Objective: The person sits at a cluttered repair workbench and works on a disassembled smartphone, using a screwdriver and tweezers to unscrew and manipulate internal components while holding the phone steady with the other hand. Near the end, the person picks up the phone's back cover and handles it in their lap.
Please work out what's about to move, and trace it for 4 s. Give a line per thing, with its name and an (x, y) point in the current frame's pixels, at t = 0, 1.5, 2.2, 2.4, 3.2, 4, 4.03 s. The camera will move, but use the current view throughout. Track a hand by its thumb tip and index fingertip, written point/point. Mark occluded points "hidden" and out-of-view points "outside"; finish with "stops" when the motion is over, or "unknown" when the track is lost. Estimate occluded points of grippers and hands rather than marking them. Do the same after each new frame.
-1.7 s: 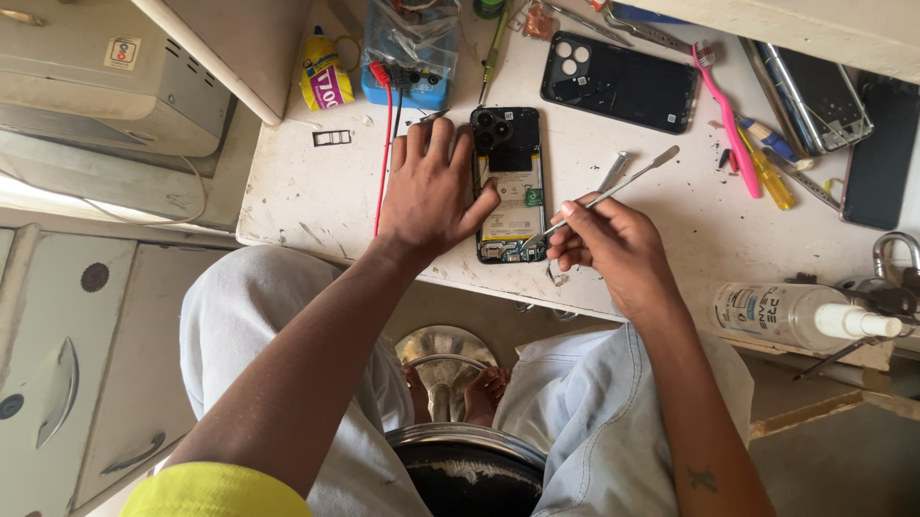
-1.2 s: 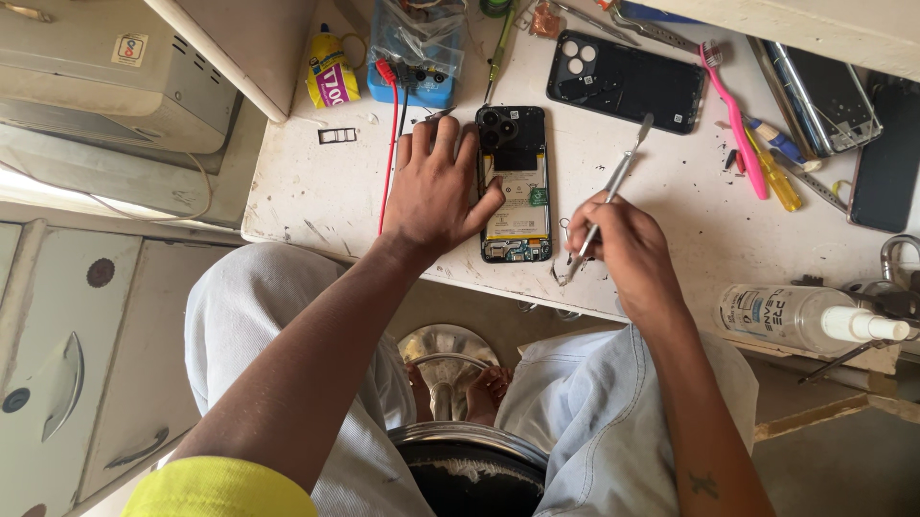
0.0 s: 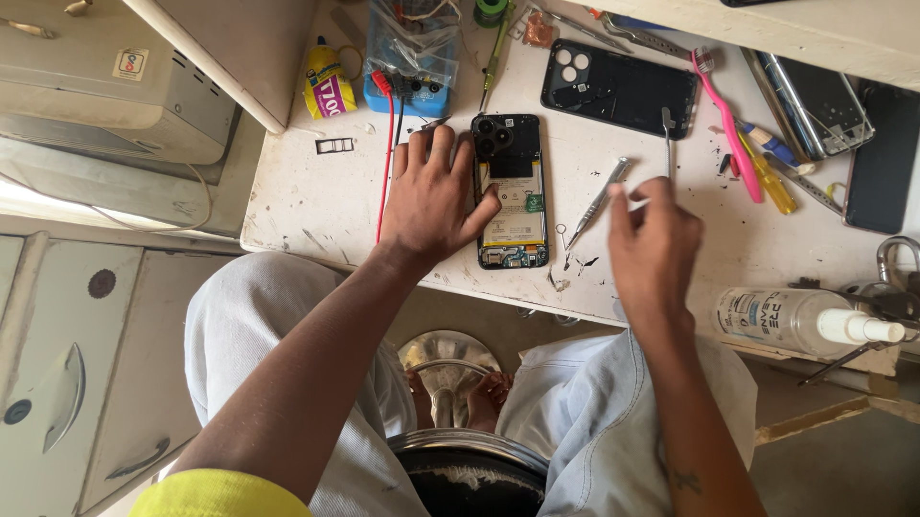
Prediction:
silver precision screwdriver: (595, 205) (622, 211) (624, 207) (625, 213) (610, 211) stops
small black phone speaker cover plate: (586, 93) (586, 93) (586, 93) (586, 93) (596, 95) (589, 124) (582, 132)
right hand: (616, 192)/(635, 196) (605, 209)/(634, 166) (607, 199)/(630, 158) (623, 175)/(635, 143) (590, 109)/(589, 80) (587, 146)/(599, 120) (582, 155)/(593, 128)

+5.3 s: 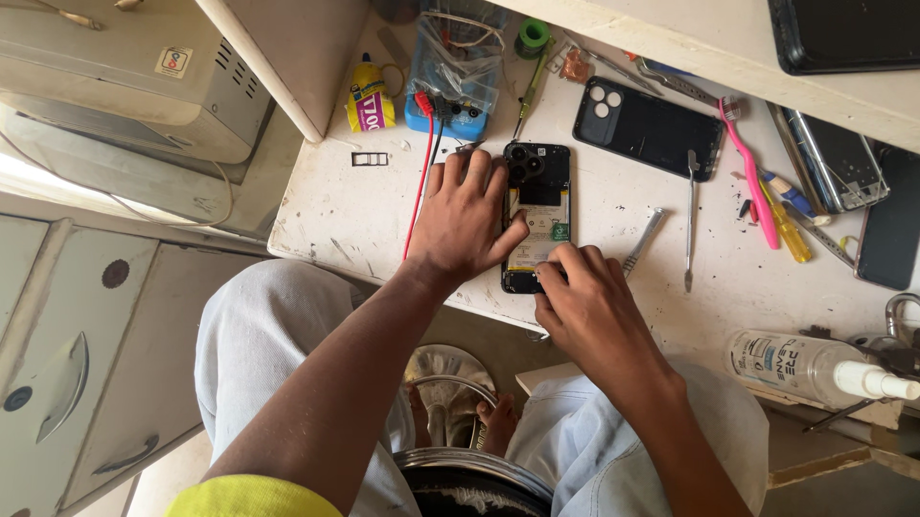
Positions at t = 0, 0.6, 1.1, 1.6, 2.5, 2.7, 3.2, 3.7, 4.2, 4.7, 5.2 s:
right hand: (539, 300)/(542, 279) (539, 304)/(541, 274) (537, 299)/(541, 273) (536, 300)/(540, 272) (536, 301)/(541, 275) (536, 302)/(542, 275) (535, 300)/(542, 273) (544, 302)/(546, 271) (544, 302)/(547, 272) (546, 298)/(548, 268) (543, 330)/(536, 290)

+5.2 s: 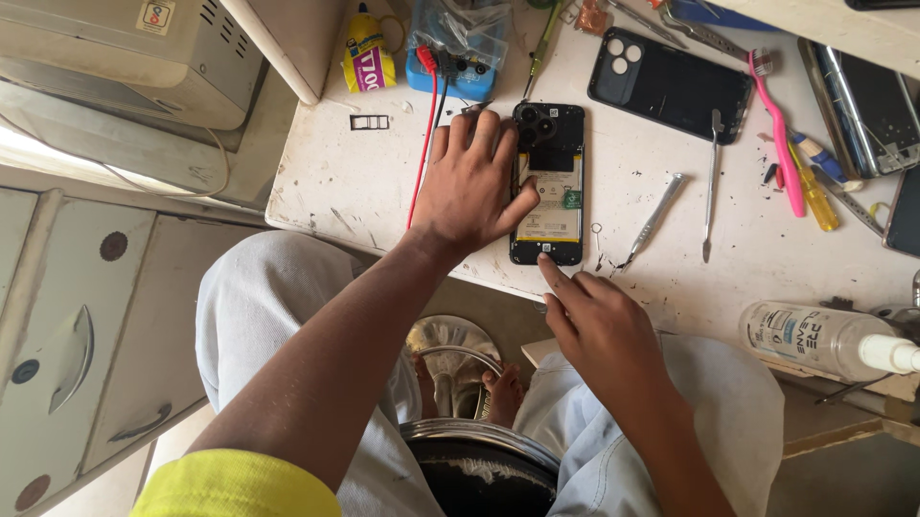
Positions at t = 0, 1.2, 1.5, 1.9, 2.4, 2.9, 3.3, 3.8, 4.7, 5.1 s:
silver precision screwdriver: (653, 217) (653, 217) (653, 217) (653, 217) (653, 217) (653, 217) (652, 204) (655, 186) (597, 212) (591, 211)
left hand: (532, 185)/(505, 129) (546, 189)/(506, 121) (521, 230)/(507, 122) (519, 236)/(500, 116) (520, 230)/(502, 124) (523, 226)/(501, 122) (517, 227)/(502, 123) (517, 228)/(491, 128) (518, 245)/(489, 144) (519, 247)/(493, 149)
right hand: (549, 301)/(542, 260) (583, 282)/(581, 240) (575, 278)/(574, 234) (563, 287)/(573, 228) (560, 274)/(568, 229) (560, 267)/(562, 226) (626, 203)/(649, 218) (633, 187)/(645, 197) (567, 228)/(623, 153) (570, 221)/(614, 163)

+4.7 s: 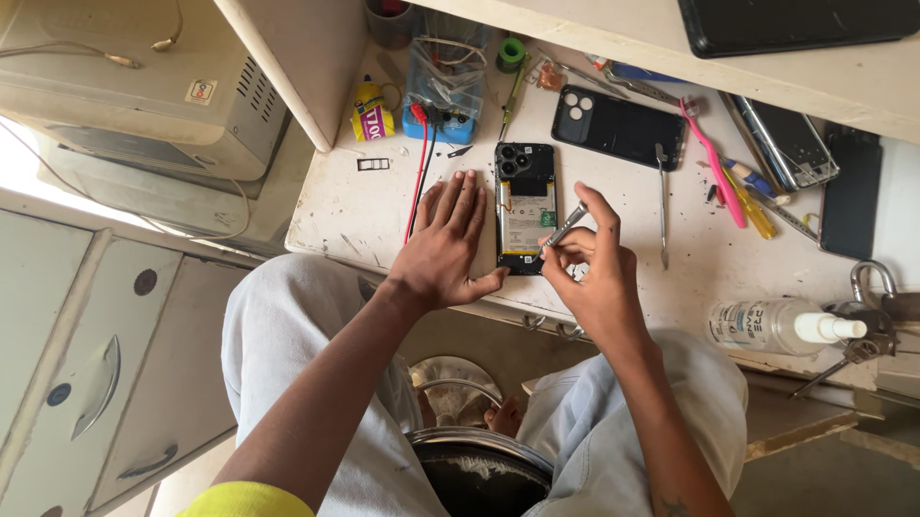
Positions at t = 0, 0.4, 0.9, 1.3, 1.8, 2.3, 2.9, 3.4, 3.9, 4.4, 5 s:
silver precision screwdriver: (563, 228) (559, 228) (556, 232) (544, 236) hidden hidden hidden hidden hidden hidden hidden
right hand: (547, 252)/(586, 184) (550, 245)/(581, 193) (542, 249)/(573, 196) (542, 227)/(552, 204) (521, 239)/(524, 229) (522, 228)/(547, 227) (532, 230)/(524, 217) (532, 233)/(531, 219) (538, 238)/(538, 221) (540, 245)/(569, 251) (538, 239)/(555, 252)

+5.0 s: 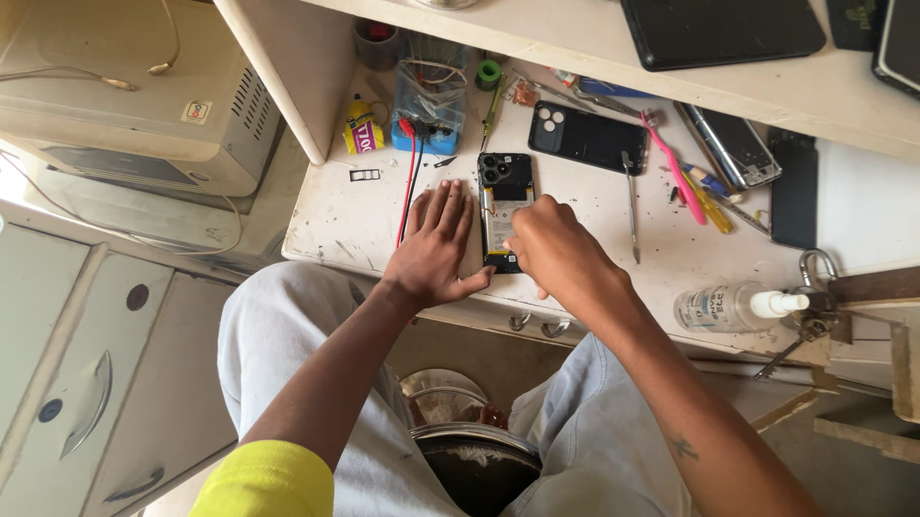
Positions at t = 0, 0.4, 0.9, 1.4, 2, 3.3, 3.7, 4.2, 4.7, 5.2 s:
silver precision screwdriver: hidden (535, 249) (516, 250) (503, 247) hidden hidden hidden (551, 254) stops
right hand: (519, 244)/(534, 255) (529, 241)/(544, 251) (515, 252)/(517, 246) (507, 249)/(509, 243) (491, 244)/(508, 234) (482, 242)/(473, 229) (482, 236)/(483, 235) (547, 261)/(543, 249) stops

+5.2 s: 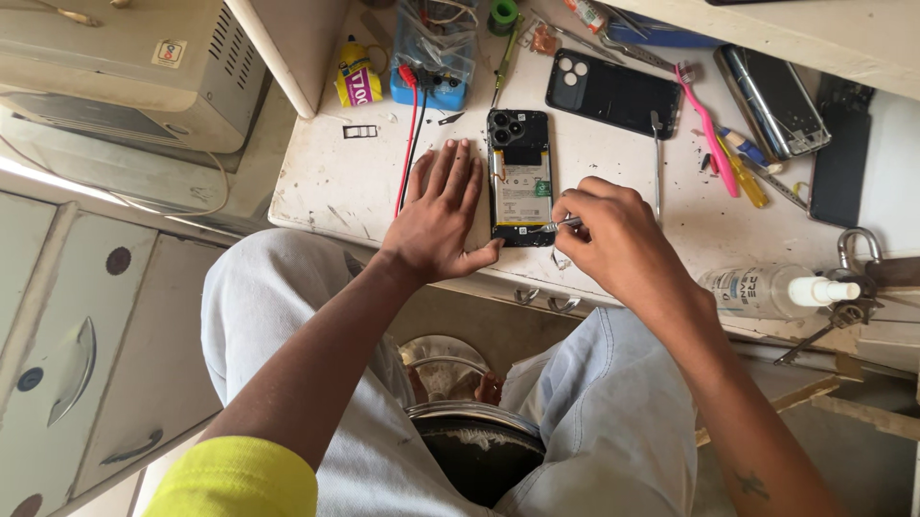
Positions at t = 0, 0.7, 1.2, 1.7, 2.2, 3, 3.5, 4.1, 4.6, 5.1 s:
silver precision screwdriver: (563, 224) (567, 224) (543, 225) (546, 221) hidden hidden hidden (590, 234) (585, 237) (559, 230)
right hand: (562, 232)/(559, 218) (559, 234)/(560, 220) (543, 225)/(543, 214) (537, 214)/(551, 207) (536, 208)/(559, 225) (537, 213)/(554, 213) (540, 221)/(531, 216) (583, 240)/(576, 231) (577, 244)/(574, 235) (561, 233)/(570, 239)

